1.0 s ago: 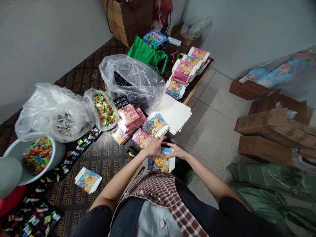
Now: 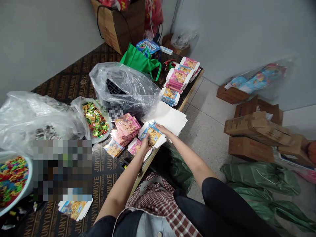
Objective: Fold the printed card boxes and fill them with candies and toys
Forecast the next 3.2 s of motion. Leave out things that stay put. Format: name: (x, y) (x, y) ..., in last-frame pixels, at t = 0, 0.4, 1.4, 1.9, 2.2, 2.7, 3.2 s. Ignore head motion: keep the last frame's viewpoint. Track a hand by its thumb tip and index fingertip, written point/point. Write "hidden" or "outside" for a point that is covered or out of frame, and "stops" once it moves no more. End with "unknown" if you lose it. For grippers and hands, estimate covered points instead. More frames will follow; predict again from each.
stack of flat pink card boxes: (178, 77) (178, 77) (178, 77) (175, 77) (175, 80) (171, 116) (159, 159)
left hand: (150, 131)/(152, 133) (139, 138)/(138, 137) (102, 145)/(92, 145) unknown
right hand: (153, 123)/(151, 123) (146, 120)/(146, 116) (172, 88)/(182, 75) (173, 88)/(175, 72) (174, 85)/(177, 72) (175, 112)/(174, 108) (165, 151)/(165, 151)

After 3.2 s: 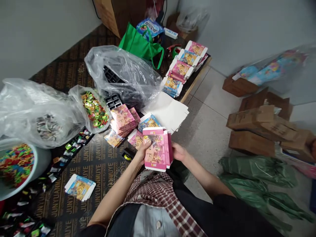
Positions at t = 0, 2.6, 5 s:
stack of flat pink card boxes: (157, 149) (145, 176) (139, 141)
left hand: (152, 142)/(153, 139) (129, 172)/(138, 168) (211, 188)/(206, 180)
right hand: (164, 142)/(164, 143) (150, 172)/(150, 165) (258, 205)/(256, 207)

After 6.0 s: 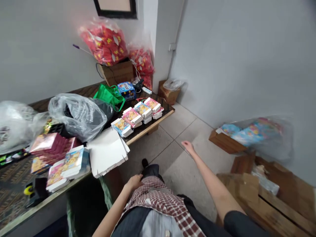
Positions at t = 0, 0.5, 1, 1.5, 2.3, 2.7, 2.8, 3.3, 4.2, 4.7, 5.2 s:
stack of flat pink card boxes: (153, 104) (153, 104) (152, 105) (152, 96) (145, 124) (157, 176) (163, 207) outside hidden hidden hidden
left hand: (142, 186)/(144, 179) (138, 147)/(138, 144) (146, 129)/(143, 130) (149, 115)/(146, 118) (142, 123)/(133, 130) (160, 183)/(153, 181) (165, 215)/(159, 212) outside unknown
right hand: (178, 139)/(179, 138) (155, 104)/(156, 104) (155, 107)/(157, 105) (155, 96)/(159, 94) (145, 122)/(143, 127) (162, 178)/(160, 175) (164, 198)/(160, 197) outside unknown

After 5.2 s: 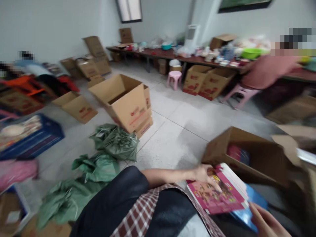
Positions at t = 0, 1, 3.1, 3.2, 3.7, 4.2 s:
stack of flat pink card boxes: (217, 190) (310, 196) outside outside outside outside
right hand: (248, 203)/(251, 205) outside/(298, 207) unknown

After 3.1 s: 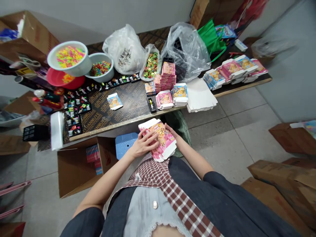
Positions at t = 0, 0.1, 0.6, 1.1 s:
stack of flat pink card boxes: (159, 140) (160, 136) (163, 126) (162, 108)
left hand: (153, 145)/(149, 138) (153, 138)/(148, 131) (157, 131)/(158, 124) (159, 91)/(160, 91)

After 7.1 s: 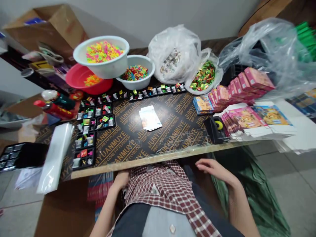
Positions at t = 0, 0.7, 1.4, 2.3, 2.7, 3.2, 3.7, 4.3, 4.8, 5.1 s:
blue printed card box: (150, 118) (149, 119) (156, 128) (165, 136) (162, 136) (165, 138) (166, 140) (163, 142) (169, 138) (170, 138)
left hand: (135, 173)/(135, 171) (141, 124)/(137, 118) (151, 125)/(158, 125) (164, 146)/(173, 137) (164, 141)/(167, 134) (158, 134)/(160, 136) (160, 134)/(161, 135) (159, 142)/(158, 141) (165, 137)/(174, 133) (167, 138)/(177, 134)
right hand: (193, 165)/(192, 167) (145, 118)/(145, 110) (156, 126)/(165, 121) (162, 137)/(171, 134) (169, 137)/(165, 127) (168, 136)/(165, 134) (175, 132)/(170, 133) (169, 141)/(167, 139) (228, 136)/(228, 133) (222, 136)/(222, 136)

